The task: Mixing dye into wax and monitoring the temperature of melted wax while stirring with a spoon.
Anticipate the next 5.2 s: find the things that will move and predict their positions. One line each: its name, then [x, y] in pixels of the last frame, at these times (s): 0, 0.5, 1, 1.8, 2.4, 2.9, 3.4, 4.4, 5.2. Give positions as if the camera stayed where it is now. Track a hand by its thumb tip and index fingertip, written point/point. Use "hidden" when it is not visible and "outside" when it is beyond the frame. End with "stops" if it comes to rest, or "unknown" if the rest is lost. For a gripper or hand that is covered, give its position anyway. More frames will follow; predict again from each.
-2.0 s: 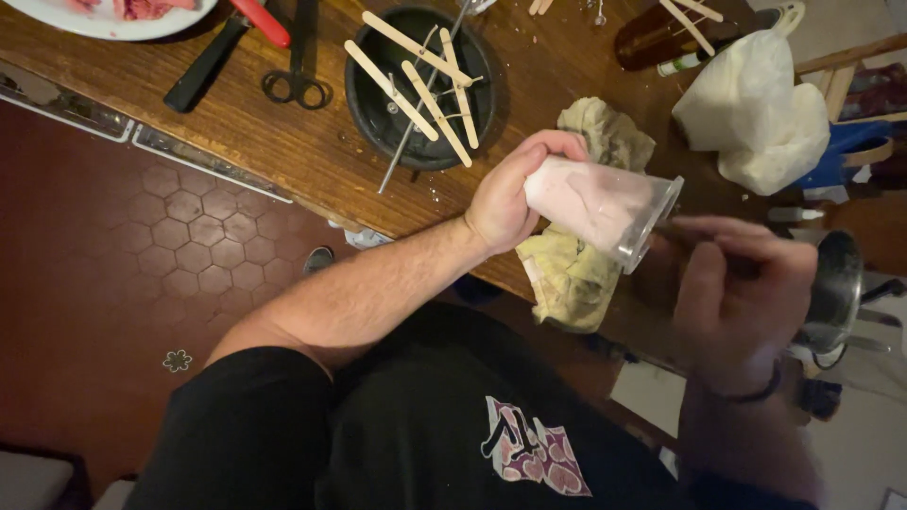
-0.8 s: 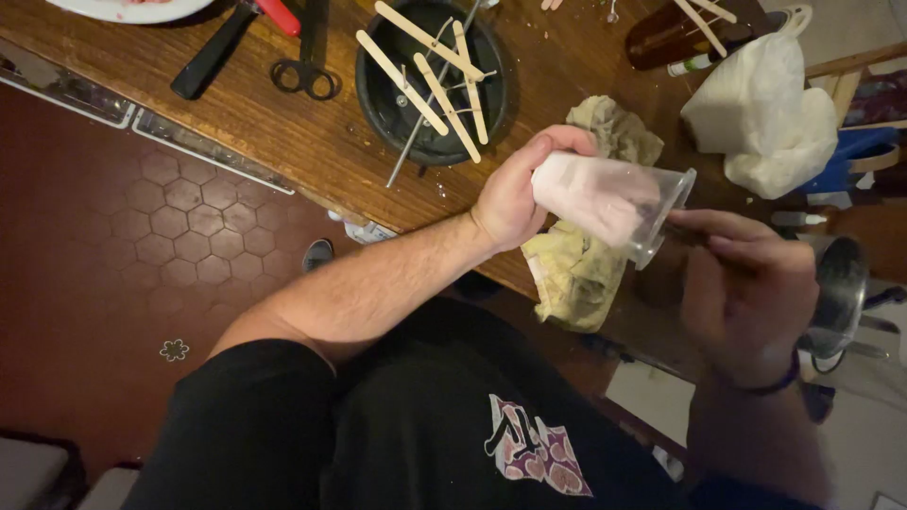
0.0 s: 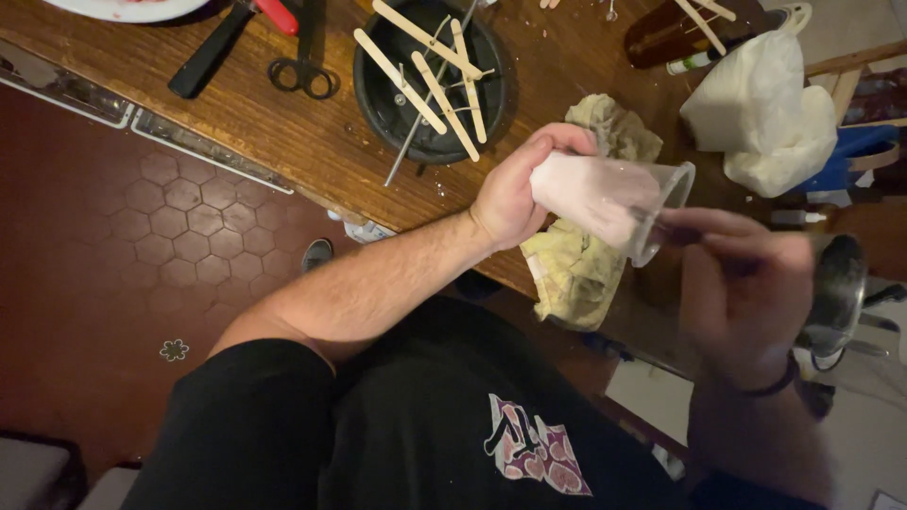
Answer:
clear plastic cup of pink wax: [612, 200] [609, 191] [584, 177] [564, 224] [561, 239] [543, 249] [522, 240] [514, 243] [589, 206]
wooden-handled fork: [672, 229] [699, 213] [697, 219] [716, 259] [708, 281] [683, 266] [668, 269] [639, 276] [678, 210]
left hand: [553, 144]/[587, 152] [551, 139]/[584, 148] [535, 136]/[561, 145] [525, 183]/[546, 192] [523, 196]/[547, 198] [515, 208]/[538, 206] [508, 201]/[537, 202] [510, 197]/[546, 205] [515, 181]/[561, 207]
right hand: [700, 242]/[678, 248] [741, 220]/[759, 224] [742, 204]/[754, 188] [725, 272]/[736, 265] [718, 297]/[717, 288] [685, 316]/[685, 301] [656, 326]/[640, 328] [669, 297]/[664, 297] [622, 241]/[679, 160]

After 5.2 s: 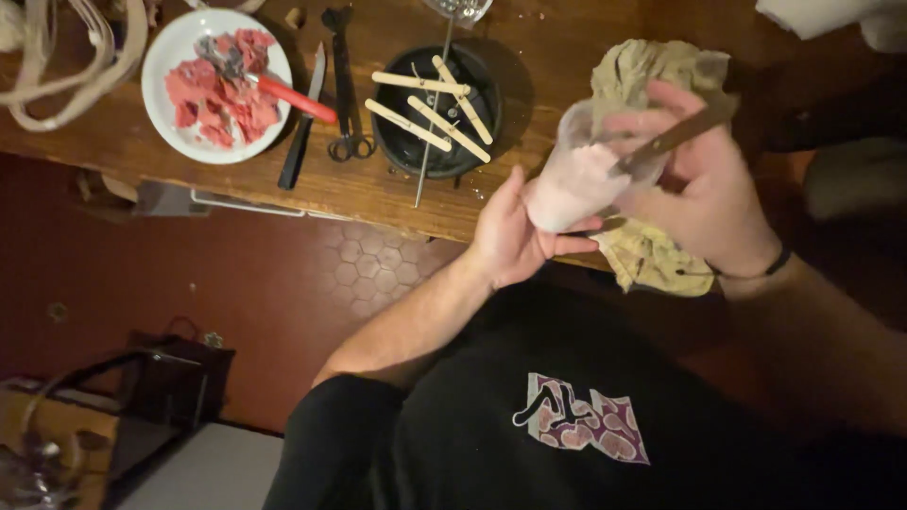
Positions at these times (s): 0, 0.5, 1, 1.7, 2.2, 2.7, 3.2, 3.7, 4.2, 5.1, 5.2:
clear plastic cup of pink wax: [588, 167] [574, 87] [598, 75] [588, 83] stops
wooden-handled fork: [660, 143] [627, 74] [640, 67] [661, 41] [645, 49] [625, 85] [642, 55] [631, 71] [623, 81] [636, 76] [644, 62]
left hand: [521, 166]/[583, 174] [548, 210]/[528, 164] [526, 150]/[536, 118] [545, 144]/[540, 102] [544, 146]/[538, 96] [544, 150]/[537, 95] [545, 147]/[539, 99] [551, 144]/[540, 95] [549, 147]/[543, 101] [561, 153]/[533, 86] [574, 155]/[530, 84]
right hand: [611, 193]/[642, 92] [591, 122]/[623, 36] [672, 21]/[650, 59] [694, 2]/[672, 19] [670, 23]/[659, 35] [646, 42]/[634, 65] [669, 29]/[647, 47] [646, 41]/[633, 62] [648, 42]/[630, 67] [661, 32]/[639, 67] [661, 27]/[646, 55]

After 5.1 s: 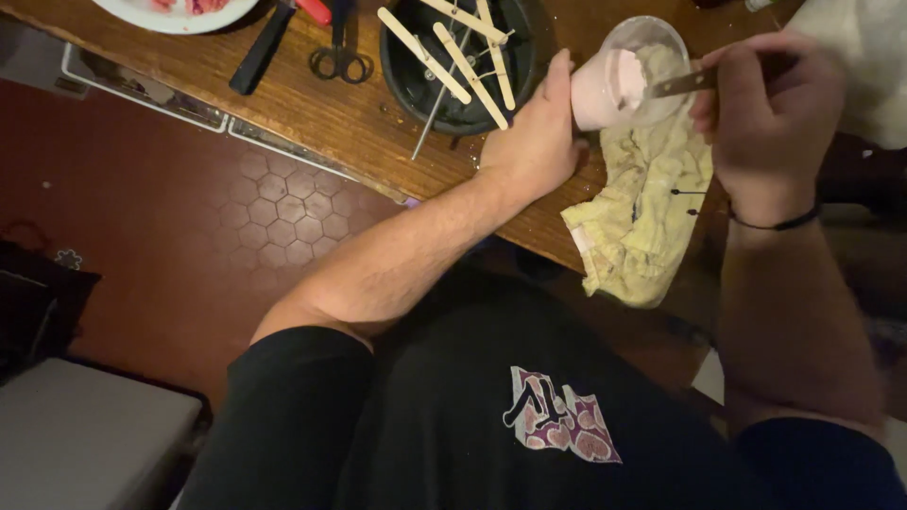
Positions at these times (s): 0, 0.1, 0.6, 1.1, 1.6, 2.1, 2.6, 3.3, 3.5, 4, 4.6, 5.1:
clear plastic cup of pink wax: [629, 78] [629, 76] [633, 72] [677, 69] [679, 90] [674, 99] [672, 92] [680, 107] [674, 104] [678, 124] [657, 38] [643, 7]
wooden-handled fork: [690, 84] [703, 71] [696, 86] [834, 69] [805, 103] [783, 116] [801, 100] [802, 99] [778, 120] [777, 107] [744, 55] [862, 130]
stained yellow cloth: [641, 195] [641, 195] [641, 195] [641, 195] [641, 195] [641, 195] [641, 195] [641, 195] [641, 195] [641, 195] [641, 195] [657, 153]
left hand: [576, 143]/[568, 61] [589, 149]/[565, 58] [585, 127]/[582, 82] [595, 122]/[601, 61] [597, 135]/[605, 71] [589, 144]/[600, 81] [589, 140]/[594, 75] [594, 152]/[603, 86] [592, 153]/[601, 86] [591, 169]/[605, 101] [569, 206]/[574, 169] [489, 254]/[496, 250]
right hand: [733, 45]/[696, 75] [735, 39]/[706, 64] [728, 59]/[706, 72] outside/[851, 59] [858, 63]/[810, 89] [840, 81]/[801, 93] [854, 74]/[822, 82] [857, 72]/[815, 75] [831, 82]/[791, 91] [825, 91]/[796, 86] [636, 77]/[692, 16] [618, 152]/[693, 105]

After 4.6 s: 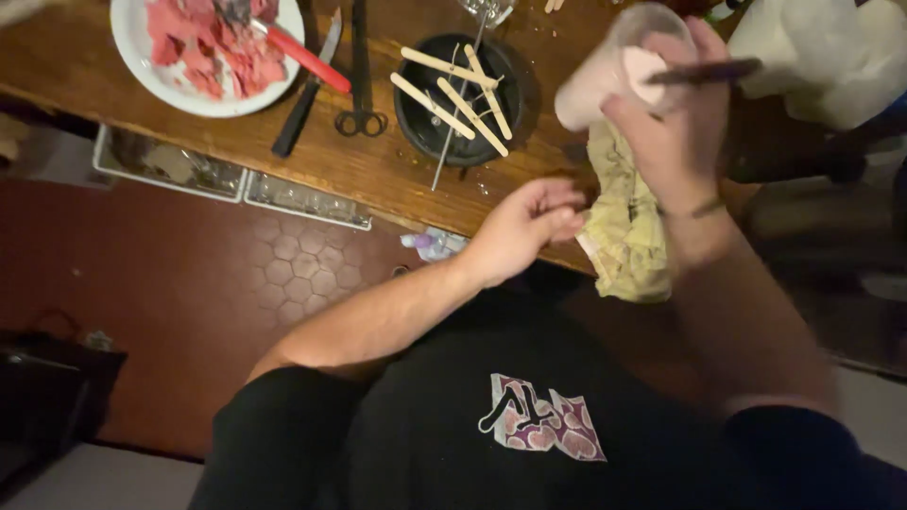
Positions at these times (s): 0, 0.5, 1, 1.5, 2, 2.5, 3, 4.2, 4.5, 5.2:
clear plastic cup of pink wax: [621, 71] [604, 61] stops
wooden-handled fork: [690, 74] [781, 111] [781, 111] [781, 111] [781, 111] [781, 111] [781, 111] [781, 111] [781, 111] hidden
stained yellow cloth: [626, 220] [647, 159] [617, 309] [779, 448] [801, 486] outside outside outside stops
left hand: [572, 216]/[570, 185] [509, 266]/[514, 263] [623, 388]/[661, 305] [783, 460]/[817, 436] [818, 492]/[822, 468] [857, 445]/[876, 425] [901, 401]/[887, 383] outside outside outside
right hand: [610, 102]/[644, 50] [606, 166]/[662, 119] [653, 354]/[634, 323] [740, 445]/[748, 425] [815, 499]/[809, 474] outside outside outside outside outside

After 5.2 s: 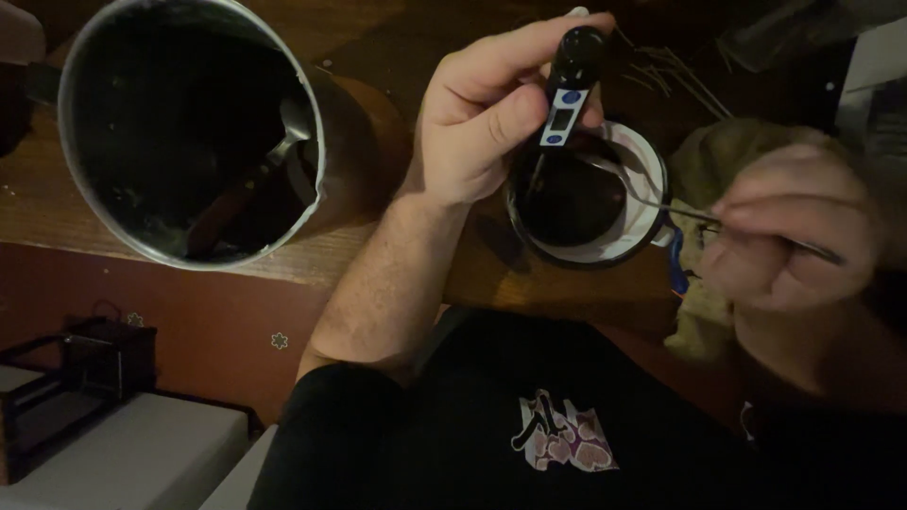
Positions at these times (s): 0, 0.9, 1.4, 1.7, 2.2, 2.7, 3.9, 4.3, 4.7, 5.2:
digital probe thermometer: [563, 119] [553, 111] [542, 110] [545, 113] [555, 121] [549, 123] [553, 121] [548, 120] stops
silver metal spoon: [694, 214] [661, 190] [678, 154] [679, 184] [676, 191] [677, 155] [669, 160] [681, 156] [652, 213] [654, 234]
left hand: [537, 105]/[594, 24] [516, 105]/[563, 22] [506, 101]/[555, 21] [512, 101]/[565, 10] [520, 111]/[570, 16] [516, 112]/[571, 19] [519, 114]/[573, 20] [518, 112]/[562, 15] stops
right hand: [752, 209]/[732, 211] [707, 156]/[681, 161] [756, 116]/[735, 126] [741, 173]/[723, 183] [719, 157]/[695, 172] [762, 110]/[742, 120] [747, 115]/[721, 132] [768, 117]/[744, 128] [694, 223]/[673, 218] [681, 207]/[661, 220]

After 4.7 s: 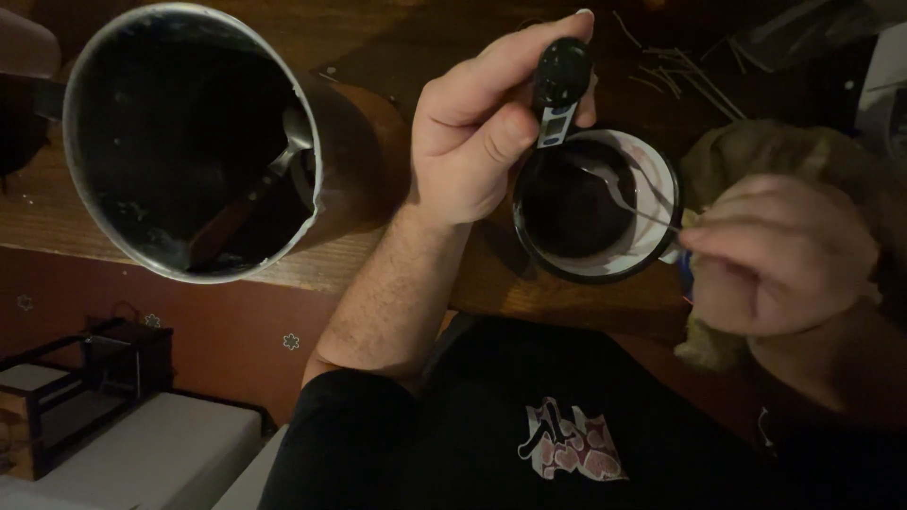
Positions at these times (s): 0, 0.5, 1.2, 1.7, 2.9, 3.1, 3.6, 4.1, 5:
digital probe thermometer: [554, 126] [555, 128] [555, 130] [556, 131] [565, 99] [573, 84] [579, 79] [575, 87] [607, 67]
silver metal spoon: [666, 224] [668, 247] [670, 242] [675, 227] [671, 247] [676, 223] [686, 208] [689, 214] [704, 184]
left hand: [525, 123]/[571, 21] [526, 126]/[574, 20] [526, 126]/[572, 26] [526, 127]/[578, 25] [533, 94]/[551, 13] [547, 73]/[577, 9] [553, 67]/[588, 4] [555, 70]/outside [591, 49]/outside
right hand: [711, 233]/[688, 228] [697, 217]/[675, 231] [713, 217]/[683, 237] [717, 222]/[688, 225] [711, 222]/[683, 235] [725, 214]/[688, 219] [743, 201]/[705, 202] [738, 203]/[703, 207] [770, 169]/[730, 178]

